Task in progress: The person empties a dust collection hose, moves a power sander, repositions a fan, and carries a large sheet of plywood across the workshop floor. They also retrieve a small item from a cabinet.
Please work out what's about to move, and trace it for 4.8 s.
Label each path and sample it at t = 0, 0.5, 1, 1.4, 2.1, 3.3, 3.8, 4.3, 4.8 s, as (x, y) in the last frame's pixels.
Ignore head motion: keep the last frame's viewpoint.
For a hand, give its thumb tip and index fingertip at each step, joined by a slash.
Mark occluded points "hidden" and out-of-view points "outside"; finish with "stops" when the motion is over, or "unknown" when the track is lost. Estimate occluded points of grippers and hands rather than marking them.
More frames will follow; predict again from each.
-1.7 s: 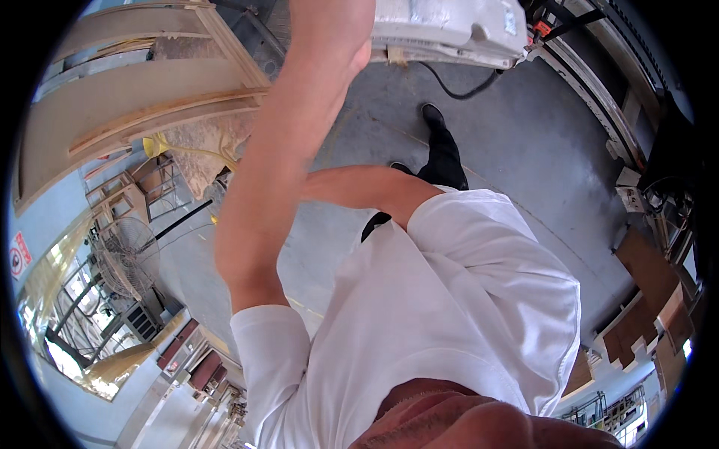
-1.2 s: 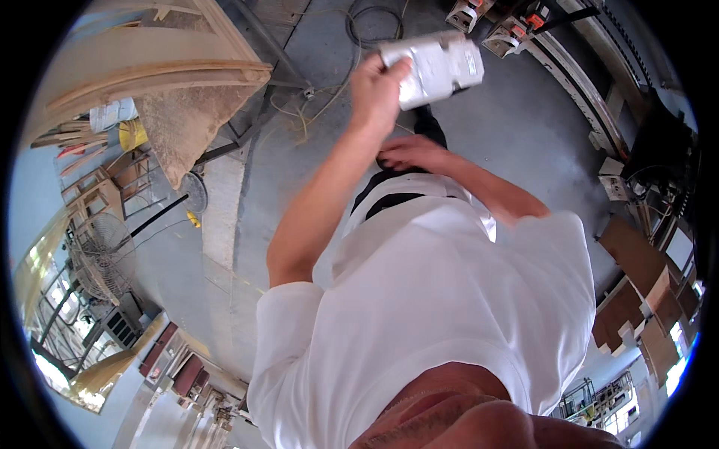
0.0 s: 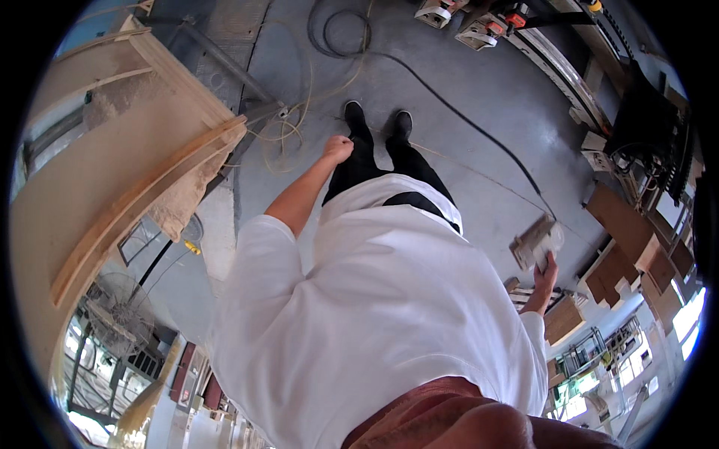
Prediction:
white power sander with black hose: (537, 242) (539, 323) (545, 297) (534, 280) (443, 94) (419, 28) (421, 22) stops
left hand: (352, 142)/(353, 144) (354, 108)/(354, 109) (361, 108)/(358, 105) (372, 99)/(367, 97) (370, 78)/(358, 85) (391, 73)/(391, 70) (393, 78)/(393, 74) (371, 109)/(367, 110) (362, 129)/(361, 129)
right hand: (547, 255)/(543, 251) (548, 327)/(547, 324) (546, 310)/(543, 306) (536, 276)/(534, 279) (447, 114)/(449, 114) (423, 33)/(423, 37) (434, 35)/(431, 34) (403, 105)/(406, 105) (455, 116)/(457, 119)

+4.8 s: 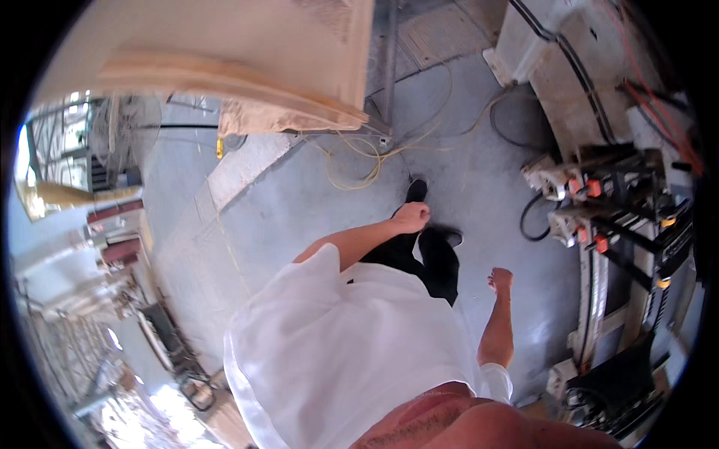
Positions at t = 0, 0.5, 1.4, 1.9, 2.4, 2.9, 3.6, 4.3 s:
plywood-topped metal work table: (286, 112) (286, 112) (277, 95) (308, 100) (348, 80) (368, 69) (373, 58) (373, 58)
large wooden panel frame: (225, 45) (225, 45) (389, 5) (448, 28) (487, 82) (541, 53) (514, 3) (514, 3)
left hand: (427, 214)/(426, 213) (334, 179)/(337, 185) (272, 120)/(276, 121) (296, 129)/(302, 130) (353, 132)/(362, 128) (408, 146)/(413, 153) (303, 249)/(306, 256) (256, 243)/(257, 241)
right hand: (494, 267)/(493, 271) (474, 251)/(475, 255) (282, 90)/(295, 66) (351, 69)/(367, 50) (492, 42)/(497, 25) (556, 39)/(560, 33) (432, 265)/(436, 263) (342, 258)/(343, 263)

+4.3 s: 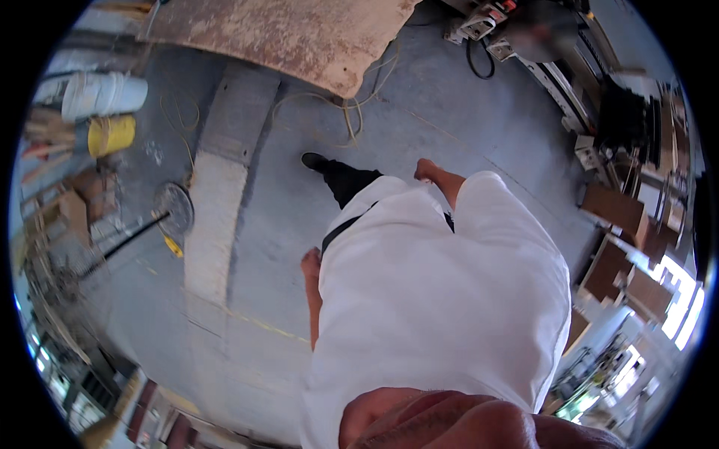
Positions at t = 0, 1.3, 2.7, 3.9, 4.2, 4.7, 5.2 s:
plywood-topped metal work table: (292, 34) (292, 34) (292, 23) (276, 4) outside outside outside
left hand: (319, 253)/(316, 252) (137, 137)/(137, 141) (167, 24)/(165, 36) (145, 24)/(146, 31) (128, 36)/(127, 40) outside outside
right hand: (416, 175)/(421, 178) (231, 75)/(233, 99) (273, 69)/(273, 81) outside (179, 1)/(187, 1) outside outside

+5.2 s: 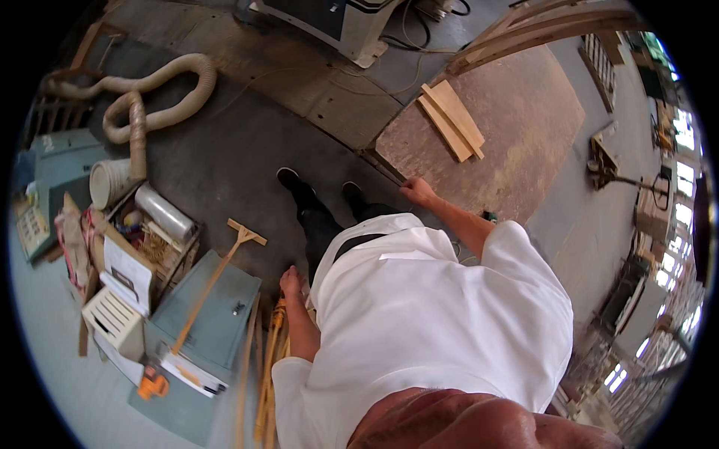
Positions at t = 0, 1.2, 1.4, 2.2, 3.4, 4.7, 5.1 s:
plywood-topped metal work table: (489, 140) (467, 134) (470, 119) (476, 135) (469, 141) stops
large wooden panel frame: (539, 31) (521, 26) (512, 21) (540, 22) (500, 82) stops
thin yellow air hose: (555, 162) (555, 162) (555, 162) (555, 162) (555, 162) (235, 103) (236, 75)
left hand: (291, 265)/(297, 269) (250, 212)/(252, 218) (233, 180)/(236, 184) (239, 187)/(242, 192) (307, 99)/(307, 93) (105, 193)/(103, 194) (99, 200)/(98, 202)
right hand: (401, 189)/(404, 190) (371, 192)/(374, 195) (363, 176)/(364, 179) (344, 156)/(348, 162) (308, 130)/(313, 130) (284, 69)/(260, 69) (296, 69)/(289, 77)

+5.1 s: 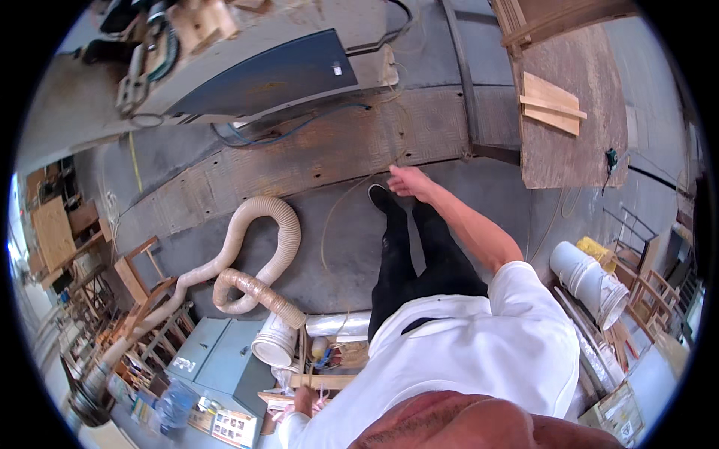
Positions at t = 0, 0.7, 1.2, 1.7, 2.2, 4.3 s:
thin yellow air hose: (335, 213) (315, 294) (206, 254) (271, 364) (251, 364) (289, 290)
left hand: (315, 386)/(313, 387) (205, 401)/(200, 393) (219, 406)/(226, 405) (252, 355)/(257, 354) (257, 359)/(254, 349) unknown
right hand: (391, 166)/(388, 176) (414, 212)/(423, 207) (303, 276)/(317, 289) (218, 411)/(242, 415) (263, 356)/(232, 353) (245, 285)/(248, 257)

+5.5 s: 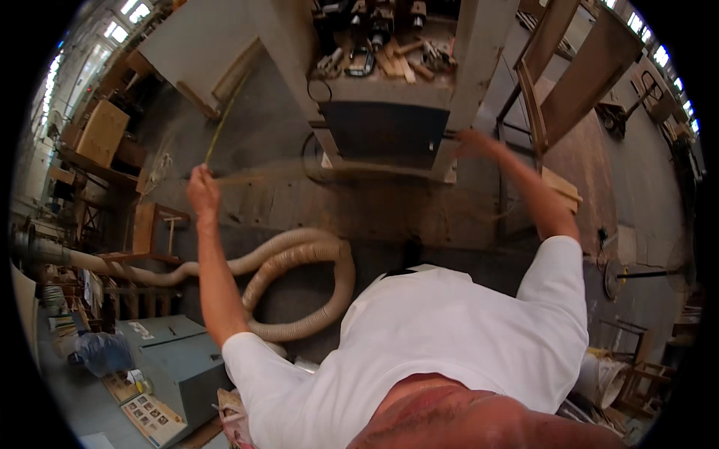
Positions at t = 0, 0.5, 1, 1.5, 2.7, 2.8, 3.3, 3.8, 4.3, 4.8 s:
thin yellow air hose: (326, 171) (366, 224) (381, 207) (386, 193) (458, 80) (457, 83) (441, 166) (417, 89) (411, 110) (446, 213)
black pneumatic nail gun: hidden hidden hidden (495, 151) outside outside outside outside outside outside
left hand: (208, 165)/(210, 170) (363, 181)/(360, 178) (353, 233)/(351, 227) (311, 221)/(333, 207) (338, 240)/(338, 243) (340, 232)/(342, 236) (347, 244)/(346, 248) (343, 248)/(341, 251) (334, 247)/(334, 250) (329, 237)/(328, 242)
right hand: (452, 147)/(455, 138) (310, 158)/(314, 178) (420, 162)/(414, 164) (476, 162)/(466, 162) outside outside outside outside outside (455, 273)/(461, 275)

